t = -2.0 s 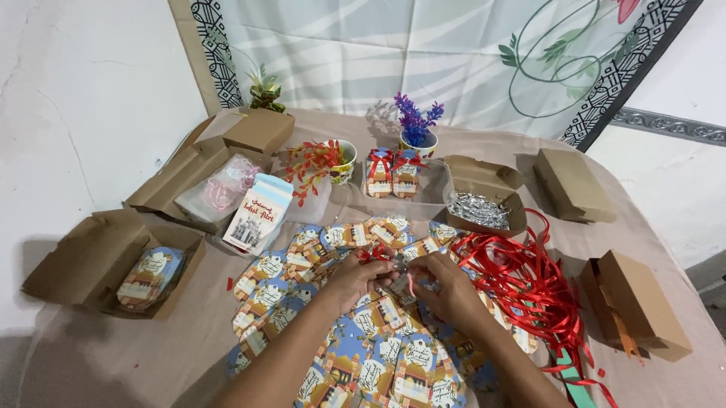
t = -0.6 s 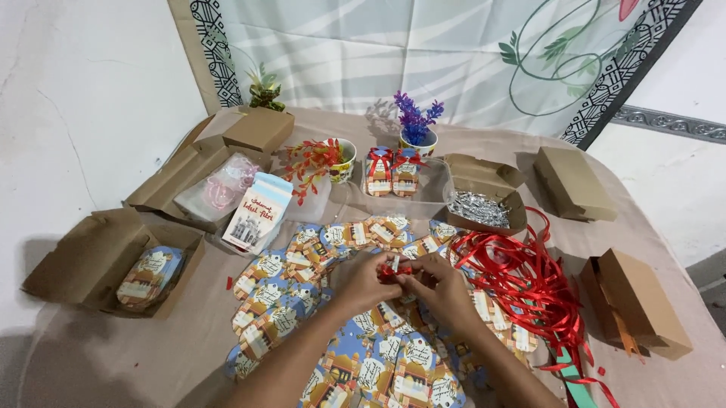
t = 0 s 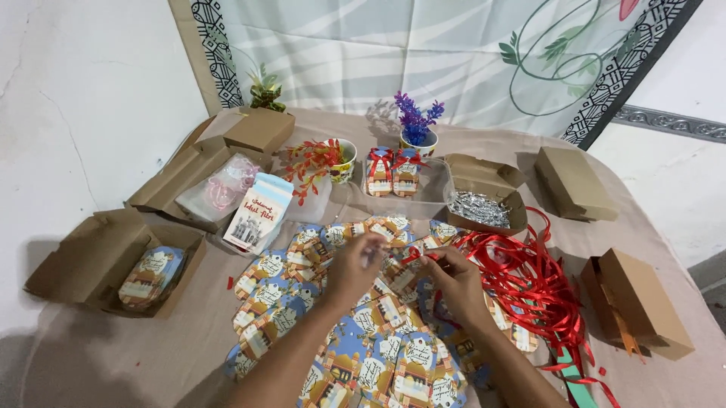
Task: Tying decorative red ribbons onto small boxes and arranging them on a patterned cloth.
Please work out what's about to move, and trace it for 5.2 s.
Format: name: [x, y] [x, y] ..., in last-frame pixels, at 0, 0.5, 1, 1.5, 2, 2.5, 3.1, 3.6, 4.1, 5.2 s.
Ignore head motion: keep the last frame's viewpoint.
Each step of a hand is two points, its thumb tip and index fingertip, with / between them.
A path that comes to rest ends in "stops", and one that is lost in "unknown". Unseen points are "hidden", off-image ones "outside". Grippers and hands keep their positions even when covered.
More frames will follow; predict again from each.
mosque-print gift tag: [307, 245] [307, 241] [323, 236] [381, 236] [396, 259] [397, 266] [401, 270] [404, 275] [409, 278] [411, 278]
left hand: [380, 253]/[384, 240] [345, 241]/[317, 227] [341, 240]/[333, 219] [375, 223]/[374, 218] [401, 244]/[401, 242] [396, 251]/[397, 241] [400, 255]/[401, 240] [403, 256]/[407, 240] stops

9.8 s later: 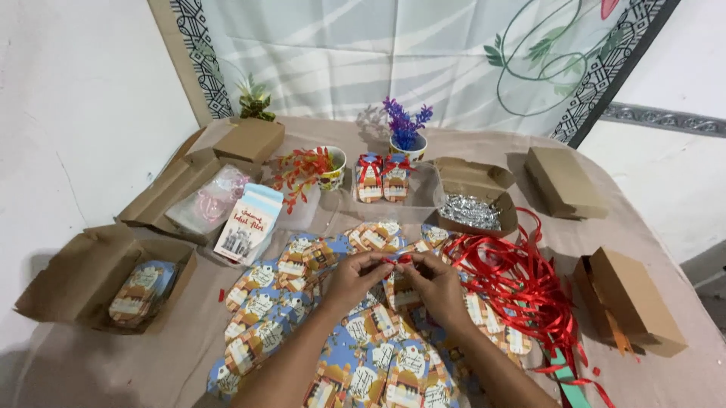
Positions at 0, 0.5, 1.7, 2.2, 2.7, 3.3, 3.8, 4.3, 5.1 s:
left hand: [391, 263]/[395, 253] [389, 264]/[393, 254] [390, 265]/[393, 256] [390, 265]/[393, 256] [391, 271]/[388, 257] [387, 267]/[387, 264] [396, 271]/[389, 275] [397, 265]/[380, 283] [398, 270]/[384, 281]

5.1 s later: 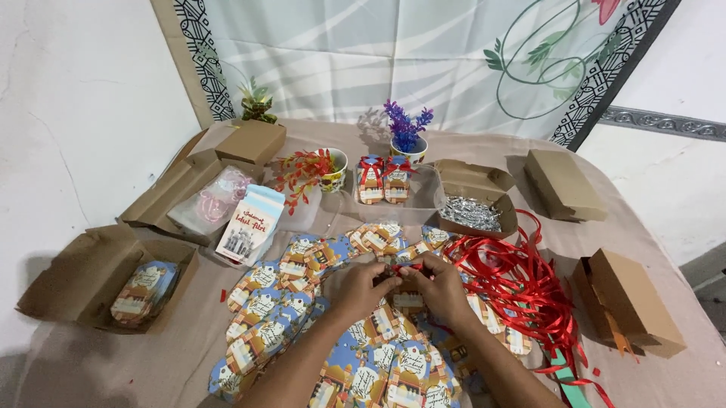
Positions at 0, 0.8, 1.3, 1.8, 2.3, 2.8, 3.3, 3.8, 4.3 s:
red ribbon bow with silver twist tie: [403, 269] [400, 257] [423, 231] [404, 161] [393, 162] [392, 164] [390, 161] [397, 165] [397, 165]
mosque-print gift tag: [406, 289] [401, 278] [416, 254] [399, 178] [392, 183] [391, 184] [391, 183] [397, 180] [397, 180]
left hand: [399, 271]/[385, 282] [392, 263]/[386, 262] [403, 278]/[393, 269] [404, 285]/[399, 276] [399, 284]/[395, 276] [392, 284]/[392, 273] [394, 285]/[393, 275] [401, 283]/[399, 280] [397, 280]/[398, 279]
right hand: [400, 267]/[402, 273] [408, 267]/[406, 262] [440, 246]/[440, 243] [419, 170]/[417, 175] [388, 176]/[384, 180] [387, 174]/[384, 170] [391, 167]/[391, 165] [469, 182]/[467, 179] [464, 261]/[457, 256]

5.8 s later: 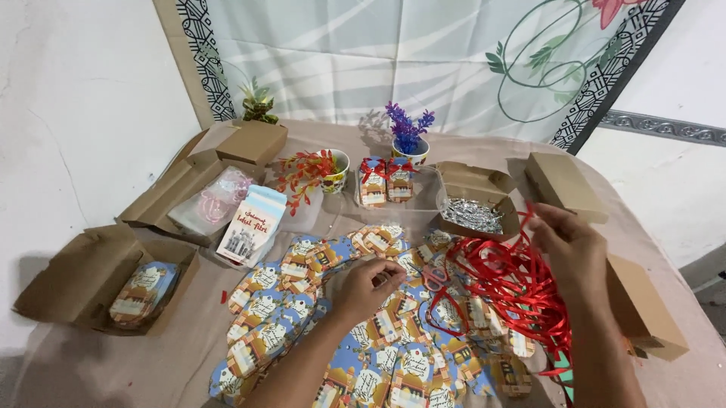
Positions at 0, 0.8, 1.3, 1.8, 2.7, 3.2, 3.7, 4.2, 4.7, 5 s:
short red ribbon strip: [525, 224] [448, 242] [416, 253] [414, 272] [404, 259] [402, 246] [389, 238] [392, 235] [390, 243] [391, 245]
left hand: [402, 275]/[403, 273] [407, 279]/[403, 267] [406, 273]/[406, 272] [397, 266]/[402, 264] [389, 264]/[391, 263] [377, 256]/[375, 254] [366, 246]/[367, 244] [390, 244]/[388, 245] [393, 248]/[394, 251] [392, 249]/[394, 251]
right hand: [533, 221]/[534, 211] [454, 226]/[453, 221] [428, 239]/[429, 231] [416, 256]/[415, 258] [422, 259]/[423, 256] [425, 249]/[429, 241] [413, 251]/[411, 241] [406, 254]/[407, 241] [402, 254]/[400, 249] [402, 257]/[397, 252]

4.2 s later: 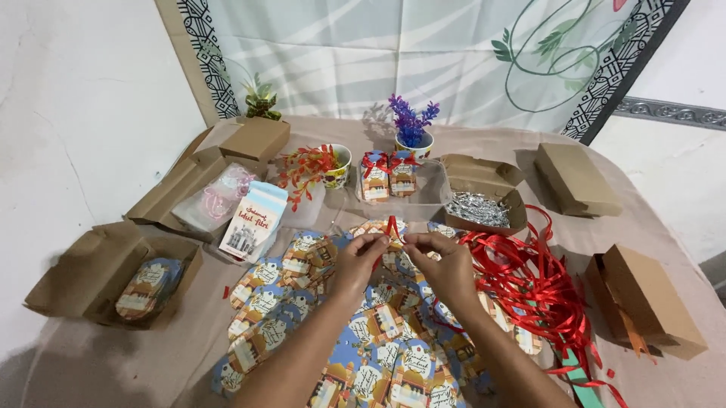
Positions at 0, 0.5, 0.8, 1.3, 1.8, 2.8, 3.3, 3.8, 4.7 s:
short red ribbon strip: [391, 230] [390, 238] [391, 240] [381, 239] [386, 245] [395, 243] [396, 246] [394, 246] [397, 253]
left hand: [389, 239]/[388, 241] [392, 243]/[395, 247] [392, 245]/[395, 247] [381, 238]/[386, 239] [389, 246]/[388, 245] [389, 253]/[392, 250] [390, 252]/[391, 248] [390, 257]/[391, 255] [391, 263]/[392, 265]
right hand: [406, 250]/[407, 237] [402, 249]/[399, 245] [402, 252]/[397, 248] [403, 245]/[401, 238] [393, 254]/[392, 254] [399, 253]/[398, 254] [397, 256]/[397, 257] [392, 255]/[392, 260] [409, 240]/[404, 238]

